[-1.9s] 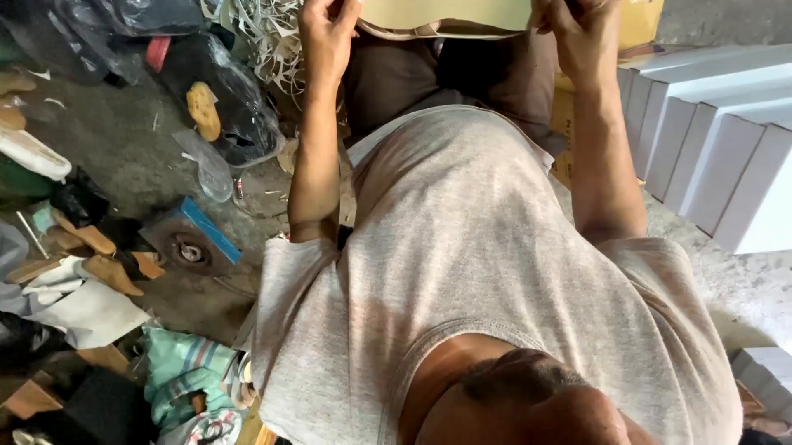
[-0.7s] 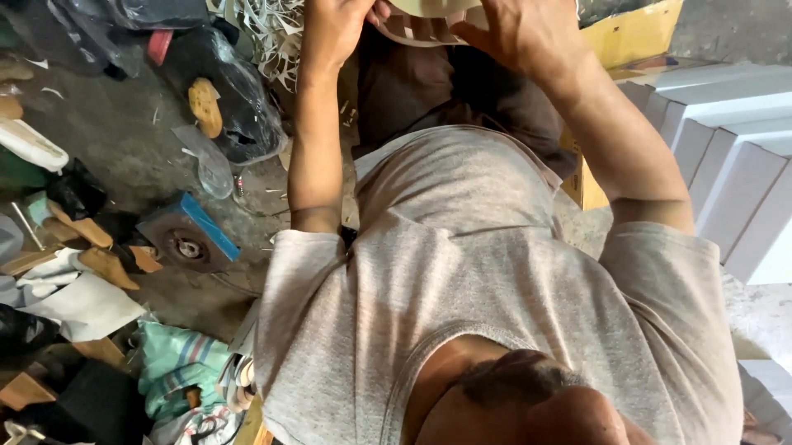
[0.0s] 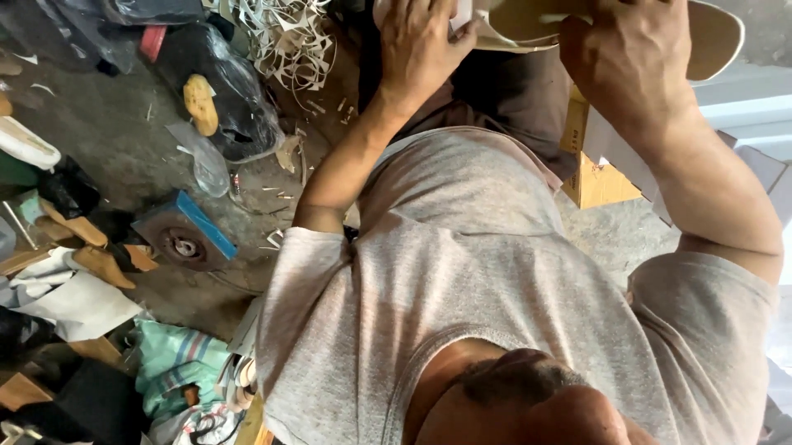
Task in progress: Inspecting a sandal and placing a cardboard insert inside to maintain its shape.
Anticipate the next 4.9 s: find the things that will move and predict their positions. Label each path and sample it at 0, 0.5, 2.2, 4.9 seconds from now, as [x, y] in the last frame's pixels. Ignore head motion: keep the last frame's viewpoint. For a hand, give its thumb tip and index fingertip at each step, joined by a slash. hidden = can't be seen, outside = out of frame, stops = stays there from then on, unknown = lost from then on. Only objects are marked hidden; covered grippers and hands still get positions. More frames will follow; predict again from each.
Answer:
beige sandal with pink straps: [544, 22] [472, 23] [484, 27] [495, 58]
left hand: [474, 16]/[447, 10] outside [479, 37]/[467, 50] [448, 44]/[490, 84]
right hand: [587, 3]/[589, 47] [494, 31]/[497, 40] [575, 26]/[580, 23] unknown

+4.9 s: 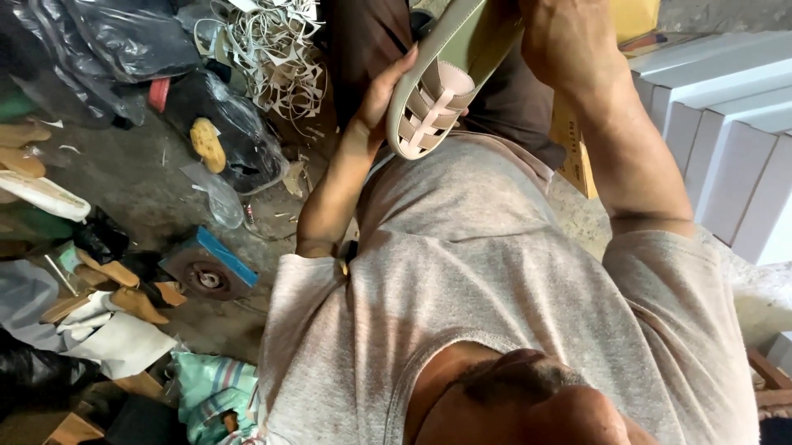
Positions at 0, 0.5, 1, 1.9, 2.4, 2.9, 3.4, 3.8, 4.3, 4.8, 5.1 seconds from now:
beige sandal with pink straps: [464, 56] [463, 53] [457, 46] [453, 62] [459, 59] [461, 58] [463, 48] [476, 44] [470, 30] [475, 34] [469, 46]
left hand: [414, 49]/[465, 81] [416, 43]/[467, 81] [412, 27]/[468, 69] [428, 31]/[458, 57] [432, 32]/[468, 62] [426, 37]/[462, 61] [423, 28]/[468, 62] [433, 33]/[468, 36] [428, 21]/[476, 52] [426, 29]/[482, 54] [452, 25]/outside

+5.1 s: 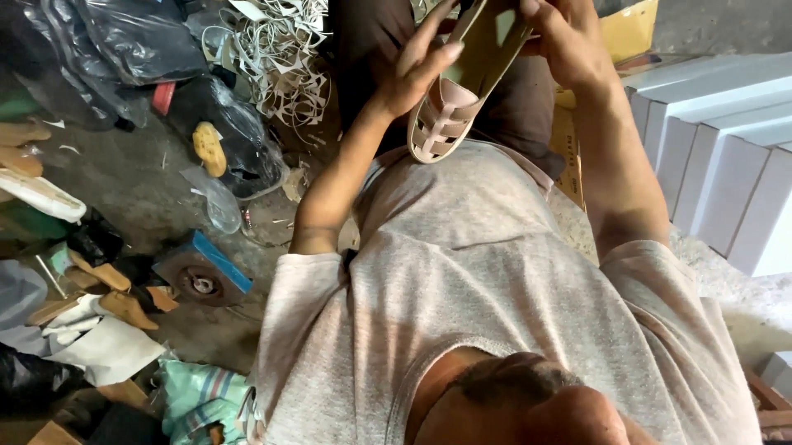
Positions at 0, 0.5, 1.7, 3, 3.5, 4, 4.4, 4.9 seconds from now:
beige sandal with pink straps: [473, 64] [468, 74] outside [440, 14] [452, 17] [456, 15] [452, 16] outside
left hand: [458, 44]/[459, 1] [485, 7]/outside outside outside outside outside outside outside
right hand: outside [508, 13]/outside [505, 36]/outside [467, 39]/[439, 31] [484, 74]/[470, 17] [443, 22]/[454, 32] outside/[400, 2] outside

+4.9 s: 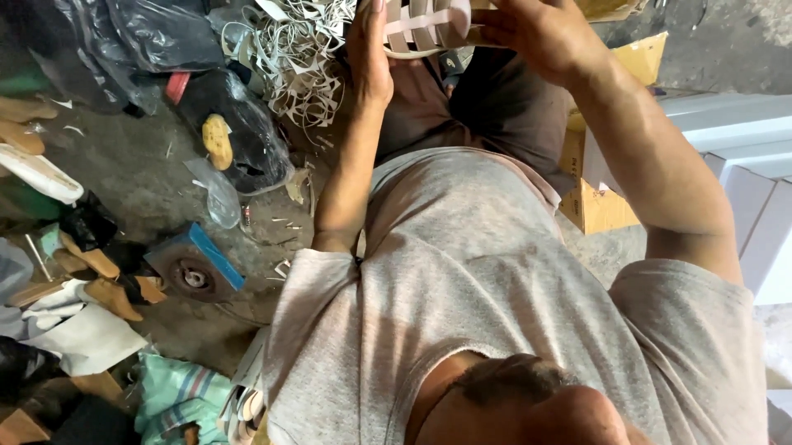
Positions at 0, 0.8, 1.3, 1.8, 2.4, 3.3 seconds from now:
beige sandal with pink straps: [468, 22] [469, 30] [468, 25] [472, 12] [447, 24] [451, 29]
left hand: [376, 6]/outside [354, 16]/[372, 7] [354, 14]/outside [365, 5]/[389, 1] outside outside
right hand: outside [574, 54]/[566, 16] [542, 49]/[555, 8] [566, 16]/[558, 19] [534, 60]/[562, 8] [541, 58]/[570, 9]

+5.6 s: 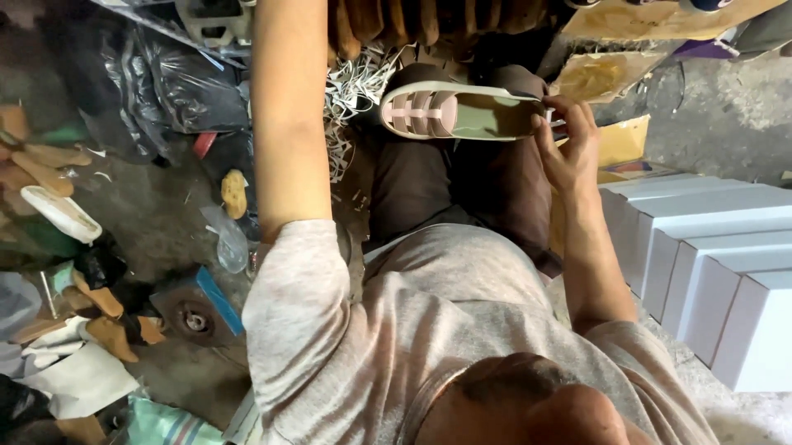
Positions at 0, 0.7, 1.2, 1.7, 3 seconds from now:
beige sandal with pink straps: [465, 112] [465, 112] [470, 135] stops
white cardboard insert: hidden hidden [492, 77] [484, 129] [460, 166]
right hand: [540, 119]/[544, 102] [537, 120]/[543, 100] [478, 113]/[512, 77] [521, 127]/[529, 153] [467, 188]/[481, 145]

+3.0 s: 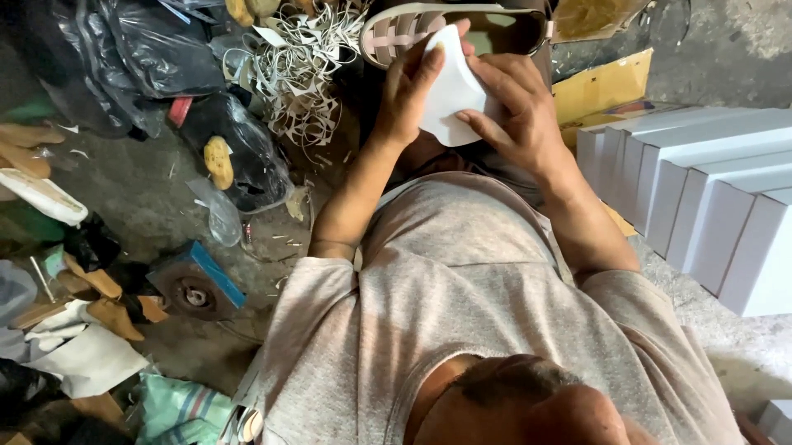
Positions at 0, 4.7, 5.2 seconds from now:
left hand: [435, 52]/[462, 28] [478, 80]/[480, 46] [479, 82]/[474, 55]

